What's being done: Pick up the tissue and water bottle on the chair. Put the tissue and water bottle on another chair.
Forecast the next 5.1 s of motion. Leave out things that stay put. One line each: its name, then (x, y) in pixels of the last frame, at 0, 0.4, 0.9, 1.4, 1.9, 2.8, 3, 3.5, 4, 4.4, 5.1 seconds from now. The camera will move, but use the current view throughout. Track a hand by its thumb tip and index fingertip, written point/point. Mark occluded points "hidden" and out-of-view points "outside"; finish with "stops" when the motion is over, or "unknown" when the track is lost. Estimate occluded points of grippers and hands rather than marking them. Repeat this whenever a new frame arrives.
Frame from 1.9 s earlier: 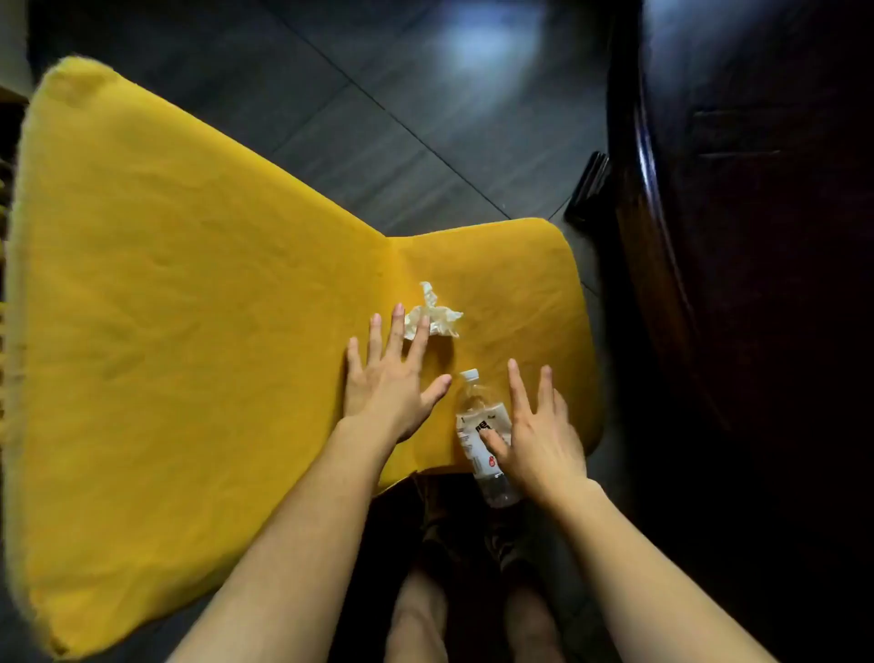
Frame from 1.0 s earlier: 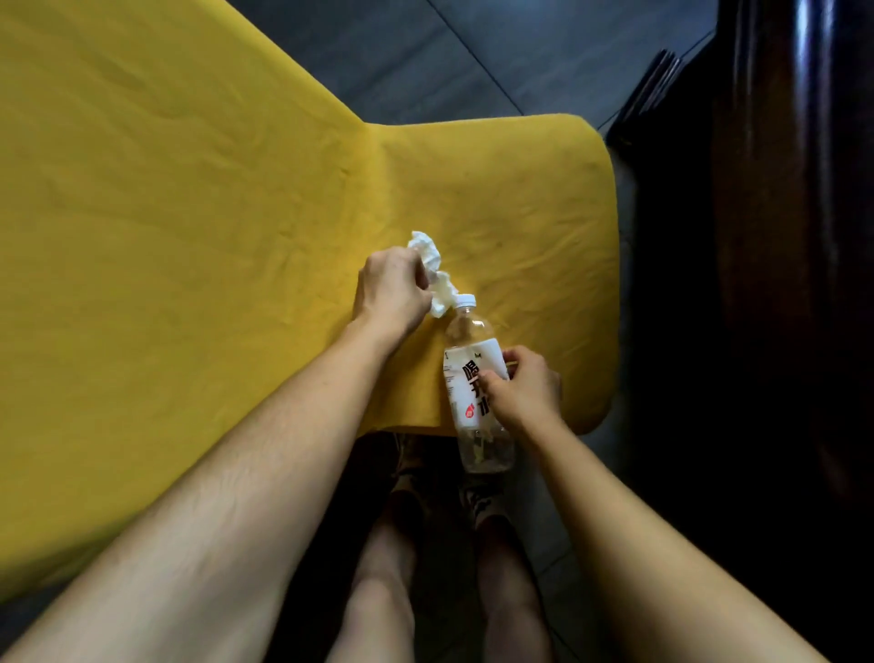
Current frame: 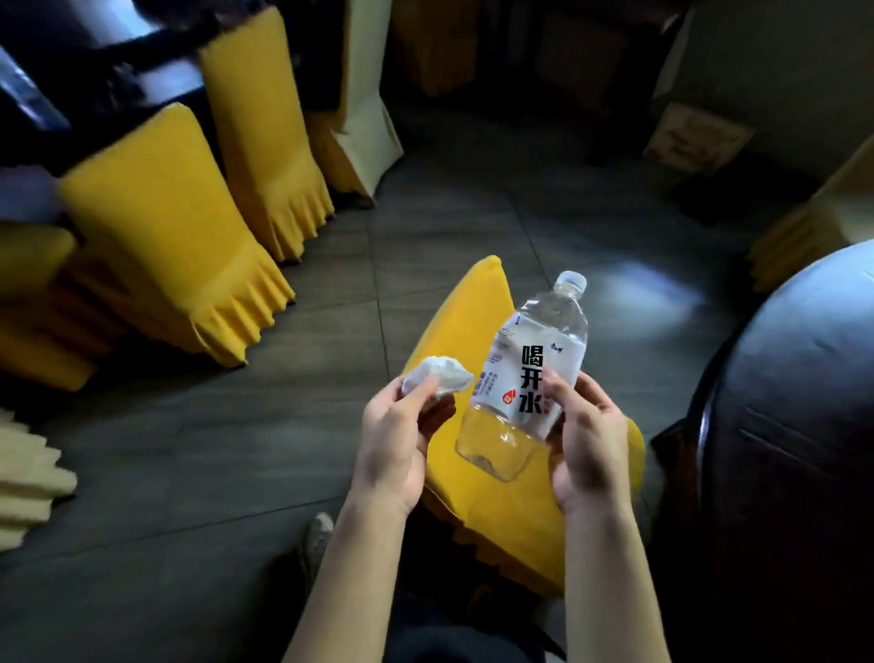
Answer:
clear plastic water bottle with white label: (527, 377) (336, 299) (281, 228) (377, 97) (508, 82) (714, 58) (772, 53) outside outside outside outside
crumpled white tissue: (438, 375) (261, 315) (228, 253) (326, 107) (471, 75) (682, 41) (735, 45) (853, 37) outside outside outside
left hand: (435, 378)/(450, 376) (259, 301)/(276, 290) (223, 240)/(228, 233) (328, 112)/(328, 100) (471, 79)/(477, 72) (679, 43)/(686, 41) (732, 45)/(737, 49) (851, 39)/(861, 35) outside outside outside
right hand: (540, 377)/(540, 363) (357, 300)/(361, 292) (304, 233)/(308, 226) (392, 104)/(393, 102) (518, 91)/(520, 90) (720, 65)/(727, 67) (779, 60)/(786, 63) outside outside outside outside

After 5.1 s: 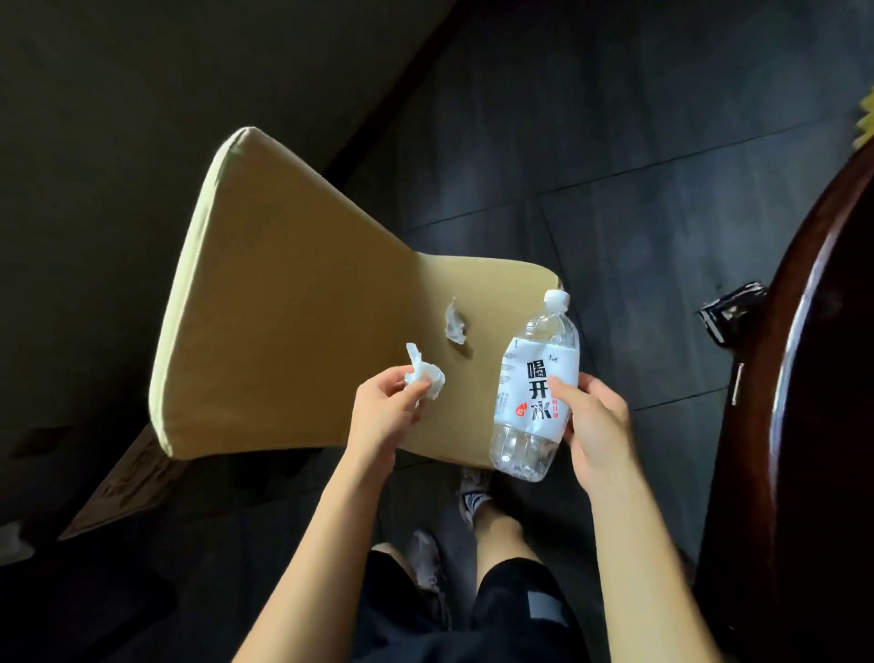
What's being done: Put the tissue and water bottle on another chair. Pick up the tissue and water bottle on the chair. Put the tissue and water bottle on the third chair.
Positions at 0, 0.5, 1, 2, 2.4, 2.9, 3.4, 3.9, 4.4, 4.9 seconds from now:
clear plastic water bottle with white label: (537, 388) (519, 346) (521, 344) (486, 387) (296, 539) outside outside outside outside outside
crumpled white tissue: (425, 375) (456, 324) (470, 320) (359, 360) (52, 604) outside outside outside outside outside
crumpled white tissue: (455, 324) (455, 324) (468, 312) hidden hidden hidden hidden hidden hidden hidden
left hand: (426, 379)/(433, 374) (458, 331)/(454, 329) (472, 330)/(474, 329) (369, 386)/(372, 355) (69, 631)/(61, 568) outside outside outside outside outside
right hand: (548, 384)/(547, 373) (525, 344)/(526, 338) (528, 342)/(529, 336) (503, 393)/(503, 372) (305, 545)/(314, 500) outside outside outside outside outside

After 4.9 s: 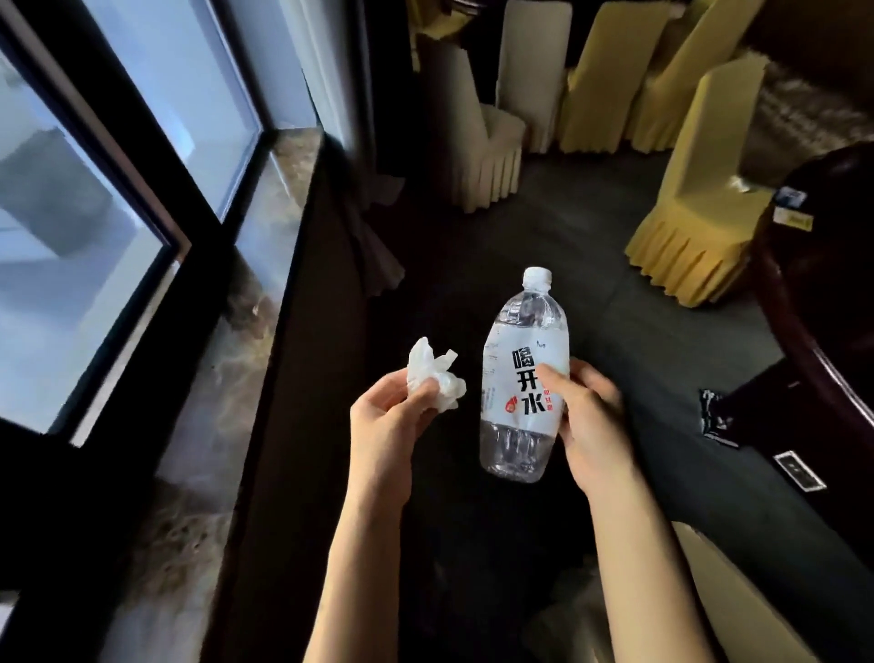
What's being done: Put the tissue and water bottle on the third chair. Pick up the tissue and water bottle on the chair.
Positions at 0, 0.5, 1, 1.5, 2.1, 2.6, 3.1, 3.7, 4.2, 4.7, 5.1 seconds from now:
clear plastic water bottle with white label: (524, 379) (595, 279) (657, 181) (658, 131) (690, 74) (766, 30) (787, 62) (777, 111) (762, 168) (771, 186) (775, 169)
crumpled white tissue: (434, 375) (512, 248) (591, 154) (611, 106) (634, 59) (716, 12) (753, 35) (769, 77) (749, 156) (732, 195) (753, 166)
left hand: (437, 384)/(441, 370) (511, 257)/(524, 249) (589, 159)/(597, 157) (609, 109)/(614, 108) (632, 61)/(636, 61) (714, 16)/(719, 15) (750, 38)/(757, 34) (769, 80)/(773, 75) (750, 156)/(747, 158) (727, 191)/(730, 194) (759, 165)/(751, 168)
right hand: (539, 374)/(539, 362) (608, 276)/(604, 268) (668, 175)/(667, 174) (668, 127)/(668, 124) (699, 71)/(697, 71) (772, 29)/(775, 26) (795, 61)/(798, 57) (783, 111)/(784, 111) (768, 164)/(770, 170) (777, 183)/(778, 188) (783, 168)/(784, 172)

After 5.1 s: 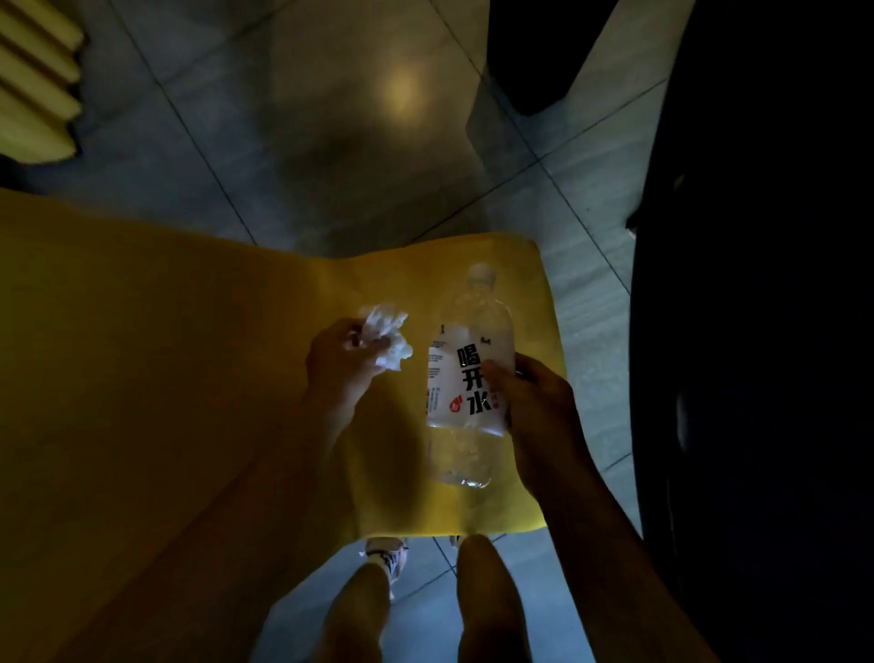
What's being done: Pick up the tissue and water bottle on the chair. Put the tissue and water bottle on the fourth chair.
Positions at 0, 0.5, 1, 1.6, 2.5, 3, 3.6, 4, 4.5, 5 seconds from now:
clear plastic water bottle with white label: (470, 379) (133, 243) hidden hidden hidden hidden hidden hidden outside hidden
crumpled white tissue: (385, 338) outside hidden hidden hidden hidden hidden hidden outside hidden
left hand: (398, 335)/(382, 330) outside unknown
right hand: (487, 370)/(490, 351) (192, 212)/(179, 162) unknown

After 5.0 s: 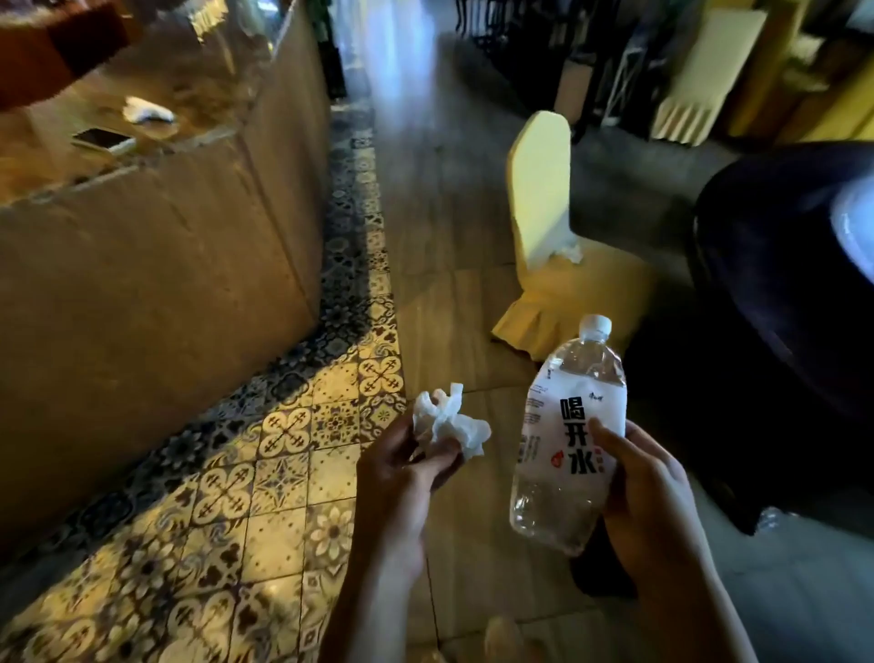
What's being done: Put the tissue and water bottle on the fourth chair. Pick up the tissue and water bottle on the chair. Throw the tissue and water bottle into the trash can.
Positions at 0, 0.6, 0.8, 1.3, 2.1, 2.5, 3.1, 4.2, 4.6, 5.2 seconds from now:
clear plastic water bottle with white label: (569, 435) (638, 238) (645, 215) (641, 168) (614, 231) (632, 213) (740, 157) (804, 500) (674, 568) (666, 548)
crumpled white tissue: (448, 422) (551, 223) (568, 198) (585, 160) (581, 247) (596, 227) (708, 142) (769, 438) (671, 535) hidden
left hand: (455, 446)/(447, 402) (554, 236)/(551, 215) (572, 211)/(568, 193) (585, 165)/(582, 157) (581, 249)/(579, 250) (590, 233)/(596, 225) (699, 151)/(713, 139) (747, 439)/(763, 436) (670, 537)/(668, 532) (647, 499)/(651, 499)
right hand: (593, 427)/(583, 413) (658, 228)/(648, 224) (663, 204)/(653, 203) (652, 160)/(646, 162) (619, 226)/(619, 229) (638, 208)/(638, 211) (753, 153)/(753, 155) (825, 514)/(823, 517) (680, 577)/(681, 578) (663, 549)/(667, 565)

